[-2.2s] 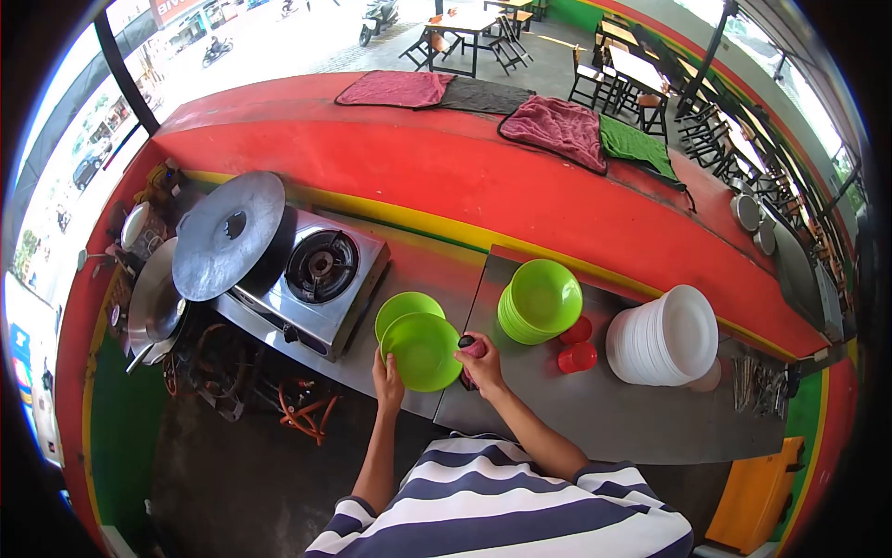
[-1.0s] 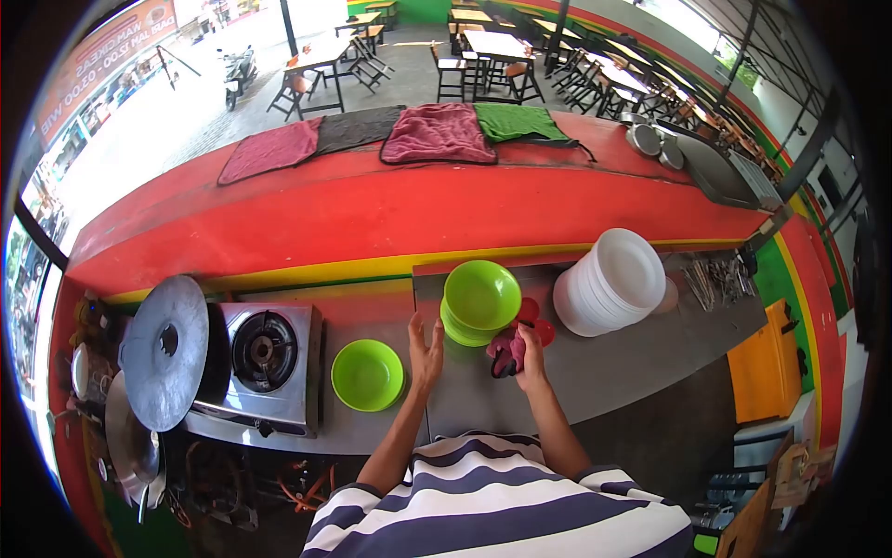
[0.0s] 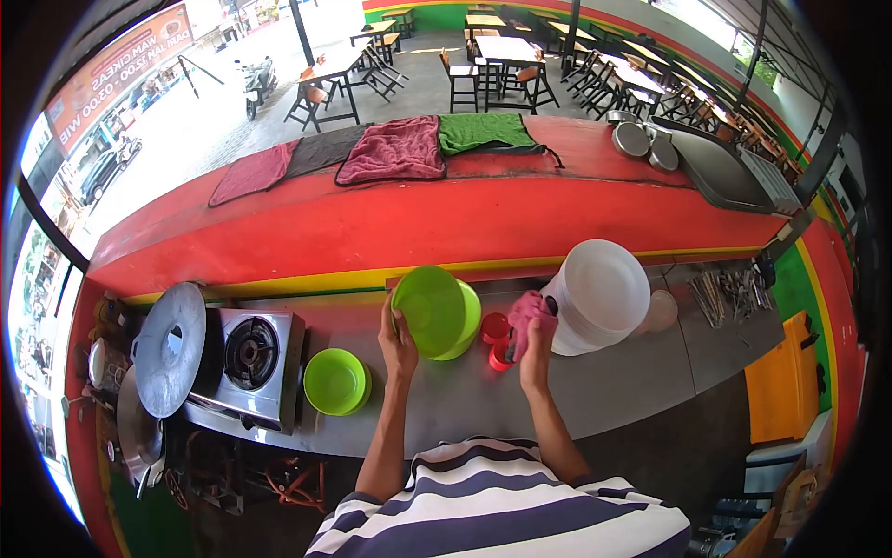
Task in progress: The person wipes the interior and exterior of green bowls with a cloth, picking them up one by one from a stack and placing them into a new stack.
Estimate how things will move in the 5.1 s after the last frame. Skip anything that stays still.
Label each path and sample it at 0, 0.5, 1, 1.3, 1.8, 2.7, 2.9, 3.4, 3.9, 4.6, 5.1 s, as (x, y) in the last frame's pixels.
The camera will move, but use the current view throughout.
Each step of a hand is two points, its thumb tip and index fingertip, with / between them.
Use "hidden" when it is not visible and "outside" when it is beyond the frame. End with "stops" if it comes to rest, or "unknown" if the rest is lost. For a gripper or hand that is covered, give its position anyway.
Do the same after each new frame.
green plastic bowl: (429, 310) (459, 335) (488, 348) (522, 350) (500, 343) (496, 337) (489, 353) (490, 355) (491, 351) (494, 338) (492, 342)
pink and black wiping cloth: (528, 319) (456, 364) (491, 364) (495, 352) (507, 360) (500, 375) stops
left hand: (399, 308)/(398, 290) (412, 345)/(416, 330) (450, 347)/(449, 333) (480, 347)/(476, 331) (462, 331)/(463, 318) (489, 361)/(470, 313) (472, 361)/(469, 313) (472, 364)/(471, 322) (478, 354)/(474, 323) (482, 350)/(469, 323) (490, 355)/(466, 322)
right hand: (529, 321)/(534, 299) (452, 398)/(435, 372) (480, 388)/(474, 361) (491, 355)/(485, 338) (498, 397)/(497, 354) (486, 403)/(487, 372) (488, 410)/(486, 382) (490, 408)/(486, 382) (486, 403)/(484, 383) (482, 398)/(485, 370) (479, 403)/(485, 372)

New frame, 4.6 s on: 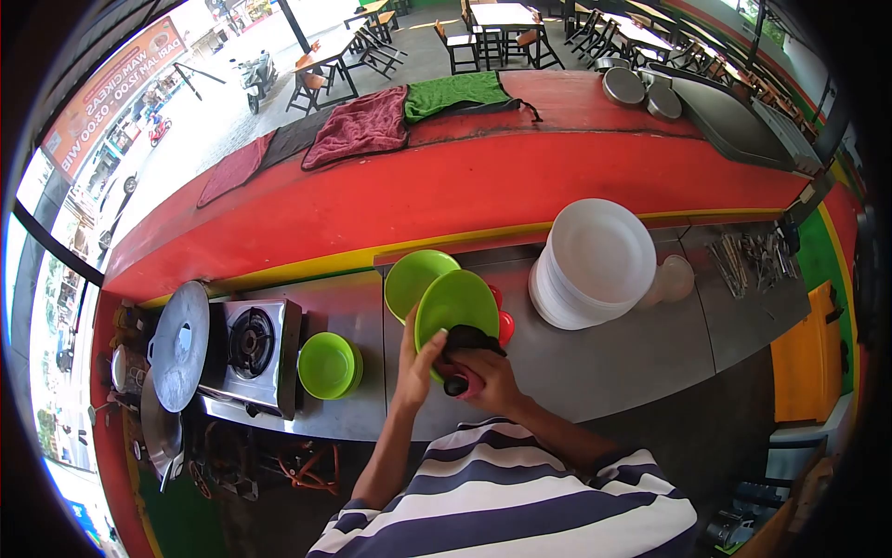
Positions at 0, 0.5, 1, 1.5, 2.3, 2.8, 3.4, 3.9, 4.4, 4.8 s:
green plastic bowl: (457, 319) (455, 324) (455, 317) (445, 325) (461, 396) (434, 327) (468, 365) (426, 369) (385, 396) (339, 399)
pink and black wiping cloth: (467, 359) (467, 361) (464, 362) (472, 366) (478, 339) (489, 343) (485, 313) (452, 343) (384, 367) (360, 376)
left hand: (440, 334)/(431, 303) (446, 340)/(425, 303) (447, 342)/(428, 307) (400, 337)/(414, 314) (445, 344)/(454, 357) (368, 331)/(402, 325) (447, 353)/(446, 371) (393, 349)/(412, 367) (342, 401)/(354, 420) (301, 408)/(290, 386)
right hand: (452, 385)/(450, 355) (451, 390)/(452, 357) (448, 390)/(447, 359) (460, 385)/(461, 351) (468, 391)/(462, 368) (464, 387)/(475, 354) (484, 314)/(476, 306) (449, 359)/(450, 328) (407, 339)/(379, 354) (358, 367)/(359, 366)

